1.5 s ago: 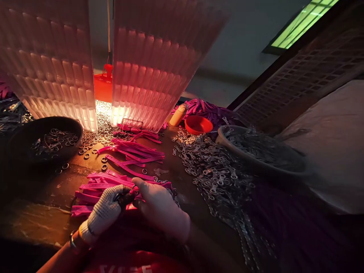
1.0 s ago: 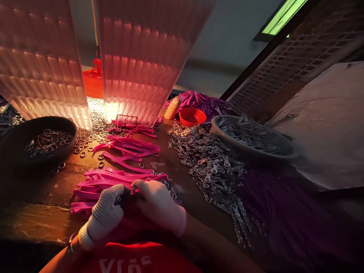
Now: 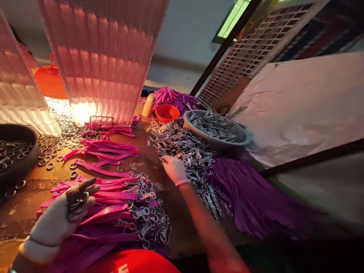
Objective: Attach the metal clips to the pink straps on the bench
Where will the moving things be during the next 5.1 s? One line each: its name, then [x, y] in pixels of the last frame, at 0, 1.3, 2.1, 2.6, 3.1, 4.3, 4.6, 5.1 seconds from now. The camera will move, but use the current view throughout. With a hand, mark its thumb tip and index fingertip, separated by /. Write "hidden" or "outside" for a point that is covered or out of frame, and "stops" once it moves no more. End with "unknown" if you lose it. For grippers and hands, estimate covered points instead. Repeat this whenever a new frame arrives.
bunch of metal rings: hidden [82, 232] [55, 232] [16, 241] [31, 234] hidden hidden hidden
metal clip: [163, 160] [94, 208] [63, 217] [12, 225] [36, 219] [122, 207] [118, 212] [130, 212]
pink strap: hidden hidden hidden [74, 178] [36, 204] [102, 183] [103, 188] [97, 199]
right hand: [162, 162]/[159, 162] [99, 205]/[96, 208] [77, 214]/[83, 225] [63, 169]/[67, 171] [46, 220]/[42, 226] [123, 212]/[120, 197] [122, 216]/[123, 212] [123, 220]/[132, 211]

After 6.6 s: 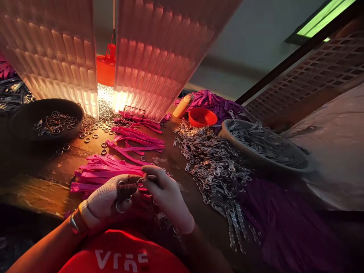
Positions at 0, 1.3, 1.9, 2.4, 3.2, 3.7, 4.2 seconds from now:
bunch of metal rings: hidden [128, 184] hidden hidden hidden hidden [117, 187]
metal clip: [142, 180] [140, 167] [183, 157] [186, 157] [143, 166] [135, 175] [133, 175]
pink strap: hidden [141, 140] [149, 134] [148, 130] [130, 149] [124, 152] [121, 157]
right hand: [145, 180]/[140, 170] [140, 170]/[134, 167] [181, 158]/[173, 158] [187, 160]/[183, 154] [148, 170]/[143, 166] [137, 178]/[137, 170] [132, 180]/[138, 179]

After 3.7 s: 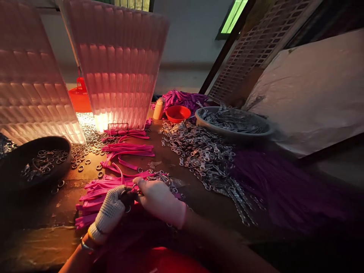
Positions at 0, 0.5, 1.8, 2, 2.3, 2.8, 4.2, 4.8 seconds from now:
bunch of metal rings: hidden [122, 211] hidden hidden [132, 224] [132, 219] [128, 225] [129, 227]
metal clip: hidden hidden hidden [133, 197] [139, 199] [137, 206] stops
left hand: [132, 194]/[133, 202] [126, 198]/[131, 202] unknown
right hand: [139, 194]/[137, 186] [134, 198]/[140, 195] [135, 201]/[126, 201] [137, 197]/[130, 193] [140, 197]/[137, 191] [139, 204]/[135, 200] [137, 200]/[132, 196] [137, 202]/[132, 198]

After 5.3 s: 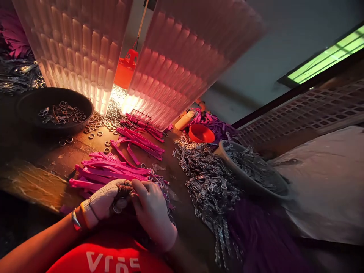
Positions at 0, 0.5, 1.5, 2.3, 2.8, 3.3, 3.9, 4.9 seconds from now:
bunch of metal rings: [119, 204] [118, 207] hidden hidden hidden [115, 207] [116, 215] hidden
metal clip: [133, 194] [131, 195] [144, 192] [155, 183] [182, 177] [141, 205] [150, 212] [153, 186]
pink strap: hidden hidden [148, 142] [160, 153] [171, 164] [147, 195] [145, 208] [143, 176]
left hand: [133, 201]/[137, 195] [137, 207]/[142, 201] unknown
right hand: [137, 194]/[130, 185] [137, 194]/[133, 190] [141, 191]/[142, 195] [156, 184]/[154, 181] [182, 175]/[168, 175] [143, 209]/[141, 221] [150, 214]/[144, 207] [157, 190]/[154, 182]

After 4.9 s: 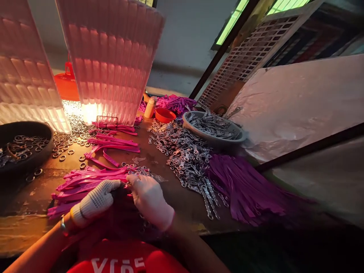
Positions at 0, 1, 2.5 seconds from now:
metal clip: [127, 185] [135, 184] hidden
pink strap: [114, 180] [105, 185] [76, 202]
right hand: [132, 187]/[128, 181] [130, 188]/[137, 183] [132, 165]/[128, 162]

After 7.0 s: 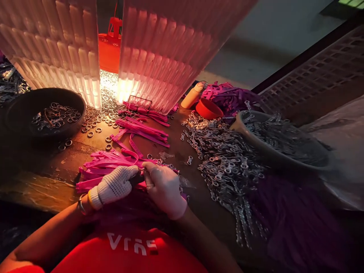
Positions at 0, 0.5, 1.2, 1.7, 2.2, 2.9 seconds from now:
bunch of metal rings: hidden hidden [110, 172] [138, 177] [135, 184] [132, 194]
metal clip: [143, 172] [140, 180] [176, 186] [176, 186] hidden hidden
pink strap: [134, 150] [135, 157] [138, 182] [150, 186] hidden hidden
metal clip: [190, 160] [190, 160] [190, 160] [181, 149] [148, 168] [145, 176]
left hand: [134, 179]/[141, 181] [132, 184]/[139, 182] [120, 165]/[122, 147] [151, 164]/[150, 153] [155, 177]/[160, 166] [149, 176]/[149, 182]
right hand: [146, 171]/[143, 166] [142, 183]/[146, 180] [186, 180]/[183, 181] [183, 150]/[180, 148] [153, 173]/[144, 164] [150, 179]/[141, 169]

